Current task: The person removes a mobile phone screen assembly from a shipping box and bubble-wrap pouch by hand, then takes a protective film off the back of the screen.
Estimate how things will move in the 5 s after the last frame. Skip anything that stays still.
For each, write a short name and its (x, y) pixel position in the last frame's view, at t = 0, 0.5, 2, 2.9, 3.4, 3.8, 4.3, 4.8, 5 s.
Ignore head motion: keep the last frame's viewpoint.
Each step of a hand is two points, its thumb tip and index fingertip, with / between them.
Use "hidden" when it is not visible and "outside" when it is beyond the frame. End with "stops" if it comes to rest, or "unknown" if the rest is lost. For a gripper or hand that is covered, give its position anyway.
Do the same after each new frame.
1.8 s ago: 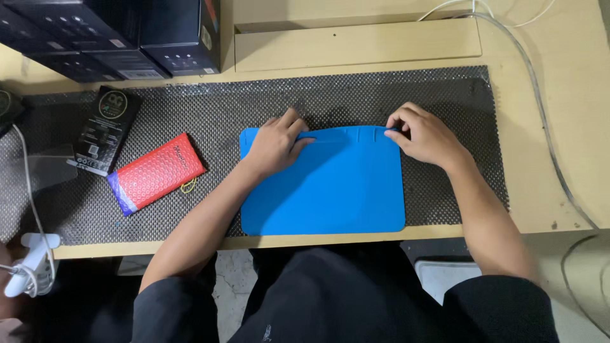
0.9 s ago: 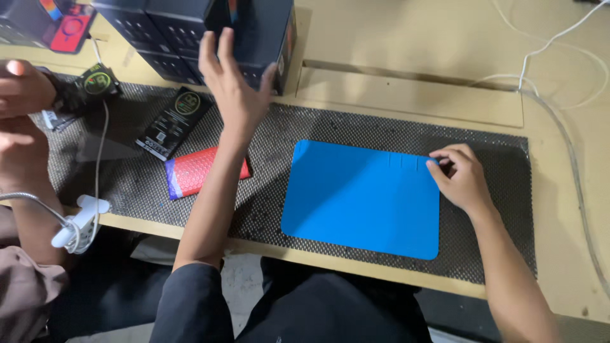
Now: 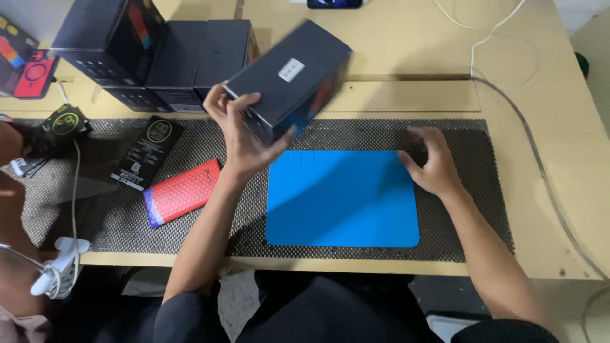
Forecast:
dark cardboard box with white interior: (289, 81) (355, 144) (342, 144) (352, 140) (354, 145) stops
left hand: (295, 135)/(257, 103) (323, 182)/(314, 143) (351, 199)/(353, 178) (351, 196)/(352, 172) (337, 181)/(338, 160) (303, 155)/(287, 161) (304, 146)/(292, 165) (304, 147)/(295, 162) (303, 148)/(296, 162)
right hand: (402, 156)/(408, 136) (382, 186)/(411, 125) (358, 173)/(366, 147) (366, 95)/(375, 74) (373, 133)/(363, 109) (419, 129)/(421, 102) (402, 142)/(402, 141) (415, 137)/(420, 111) (362, 169)/(369, 114)

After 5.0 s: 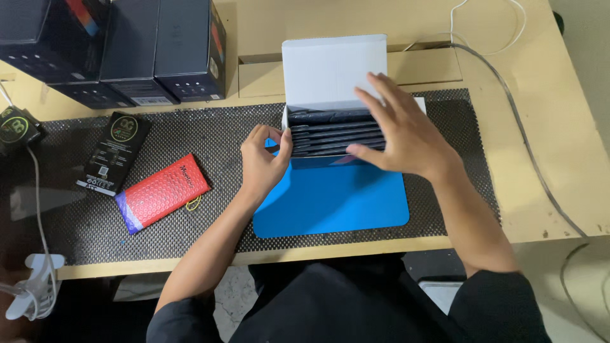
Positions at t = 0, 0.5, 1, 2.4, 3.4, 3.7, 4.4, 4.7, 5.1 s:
dark cardboard box with white interior: (339, 131) (338, 133) (333, 131) (413, 87) (375, 53) (423, 53) (419, 66) stops
stack of dark bubble-wrap pouches: (334, 134) (334, 134) (334, 134) hidden (567, 69) (593, 81) (571, 83) (390, 121) (330, 143)
single dark bubble-wrap pouch: hidden hidden hidden hidden (394, 58) (437, 48) (435, 60) stops
left hand: (288, 136)/(281, 151) (287, 137)/(281, 151) (281, 135)/(276, 149) (411, 157)/(352, 96) (352, 81)/(364, 75) (385, 87)/(425, 67) (363, 119)/(379, 129) (352, 135)/(346, 105) (326, 148)/(314, 135)
right hand: (352, 155)/(356, 95) (333, 172)/(329, 97) (332, 168)/(328, 106) (442, 111)/(420, 88) (565, 89)/(528, 55) outside/(590, 58) (568, 96)/(530, 58) (397, 123)/(374, 111) (340, 148)/(341, 145)

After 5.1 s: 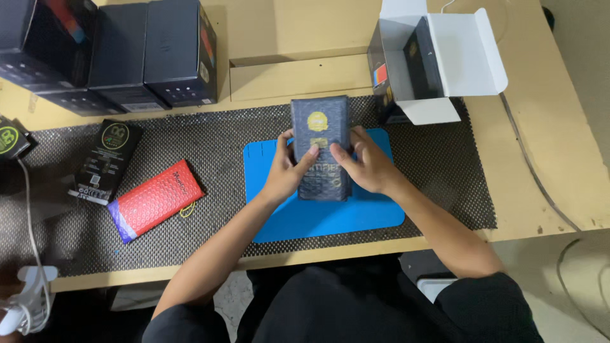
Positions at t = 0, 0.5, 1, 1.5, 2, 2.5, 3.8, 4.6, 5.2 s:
dark cardboard box with white interior: (408, 69) (408, 69) (408, 69) (408, 69) (408, 69) (408, 69) (424, 63) (449, 78) (467, 74)
stack of dark bubble-wrap pouches: (321, 148) (301, 142) (301, 141) (300, 143) (283, 143) (306, 131) (308, 137) stops
single dark bubble-wrap pouch: (422, 59) (421, 56) (424, 50) (419, 62) (310, 136) (317, 148) (311, 159) stops
left hand: (318, 152)/(306, 139) (296, 147)/(281, 139) (295, 146)/(280, 139) (295, 147)/(279, 140) (288, 140)/(275, 133) (312, 165)/(277, 121) (317, 174)/(285, 134) stops
right hand: (333, 152)/(334, 148) (417, 83)/(447, 57) (435, 62)/(445, 59) (433, 64)/(459, 33) (323, 151)/(329, 139) (323, 164)/(331, 125) (431, 90)/(440, 63) (455, 118)/(455, 96) (463, 111)/(465, 87)

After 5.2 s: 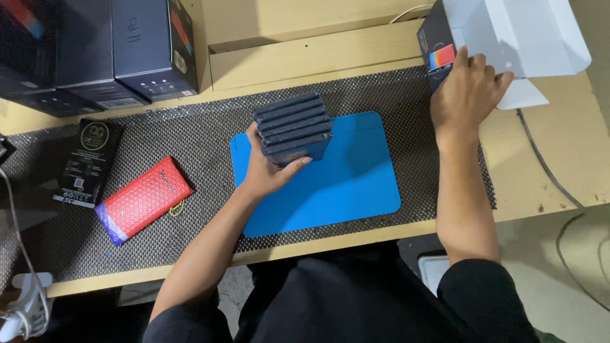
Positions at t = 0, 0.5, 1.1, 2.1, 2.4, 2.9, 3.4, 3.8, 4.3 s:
stack of dark bubble-wrap pouches: (294, 127) (294, 128) (295, 126) (295, 116) (302, 94) (301, 91) stops
single dark bubble-wrap pouch: (297, 152) (299, 152) (302, 152) (302, 138) (307, 92) (303, 87) (299, 133) (308, 168) (309, 169)
left hand: (307, 166)/(268, 126) (307, 167)/(271, 126) (308, 165)/(267, 121) (316, 155)/(271, 110) (321, 112)/(274, 85) (302, 87)/(265, 84) (323, 195)/(263, 113) (328, 197)/(308, 136) (316, 191)/(325, 143)
right hand: (463, 87)/(465, 61) (373, 103)/(375, 66) (304, 161)/(308, 146) (306, 157)/(308, 112) (316, 124)/(319, 114) (317, 105)/(322, 90) (321, 163)/(317, 144) (357, 196)/(329, 150) (350, 141)/(341, 158)

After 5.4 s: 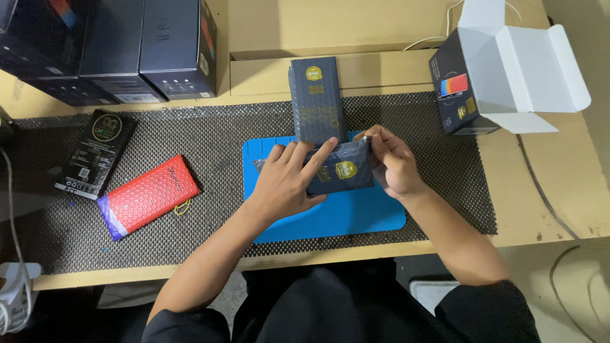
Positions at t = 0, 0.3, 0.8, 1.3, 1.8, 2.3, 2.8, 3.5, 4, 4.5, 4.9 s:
single dark bubble-wrap pouch: (319, 169) (320, 169) (323, 171) (320, 165) (315, 162) (317, 160) (317, 155) (323, 169) (319, 171) (326, 172) (323, 154)
left hand: (326, 198)/(337, 145) (327, 199)/(338, 146) (321, 197)/(342, 153) (317, 195)/(337, 144) (312, 189)/(330, 140) (319, 186)/(329, 136) (321, 175)/(321, 135) (341, 207)/(332, 141) (332, 202)/(334, 150) (335, 199)/(343, 155) (330, 185)/(326, 135)
right hand: (376, 138)/(365, 147) (377, 139)/(368, 148) (371, 144)/(365, 160) (382, 134)/(372, 155) (377, 136)/(365, 137) (366, 156)/(344, 143) (370, 152)/(374, 168) (367, 161)/(357, 158) (364, 164)/(359, 165) (362, 175)/(355, 169) (423, 110)/(421, 114)

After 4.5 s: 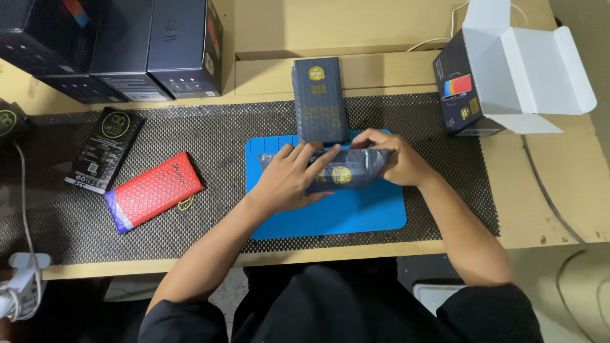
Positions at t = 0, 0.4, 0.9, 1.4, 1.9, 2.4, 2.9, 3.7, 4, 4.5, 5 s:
single dark bubble-wrap pouch: (324, 170) (321, 151) (329, 189) stops
black phone screen assembly: hidden (393, 125) (434, 107) (351, 138) (323, 125) (331, 124) (327, 129) (323, 113) (330, 130) (324, 131) (319, 123)
translucent protective film: hidden hidden (434, 107) (351, 138) (325, 125) (333, 124) (329, 131) (337, 158) (337, 175) (323, 176) (322, 169)
left hand: (333, 197)/(342, 153) (328, 182)/(325, 132) (336, 224)/(345, 176) (315, 146)/(328, 147) (279, 134)/(299, 128) (310, 155)/(307, 123) (308, 151)/(305, 131) (302, 150)/(296, 127) (304, 171)/(299, 137) (298, 160)/(293, 118) (296, 160)/(290, 125)
right hand: (361, 174)/(354, 168) (423, 109)/(421, 113) (488, 92)/(477, 81) (408, 123)/(397, 127) (372, 140)/(371, 133) (384, 127)/(384, 124) (363, 142)/(370, 141) (382, 155)/(386, 153) (389, 165)/(394, 160) (374, 177)/(379, 174) (372, 166)/(375, 164)

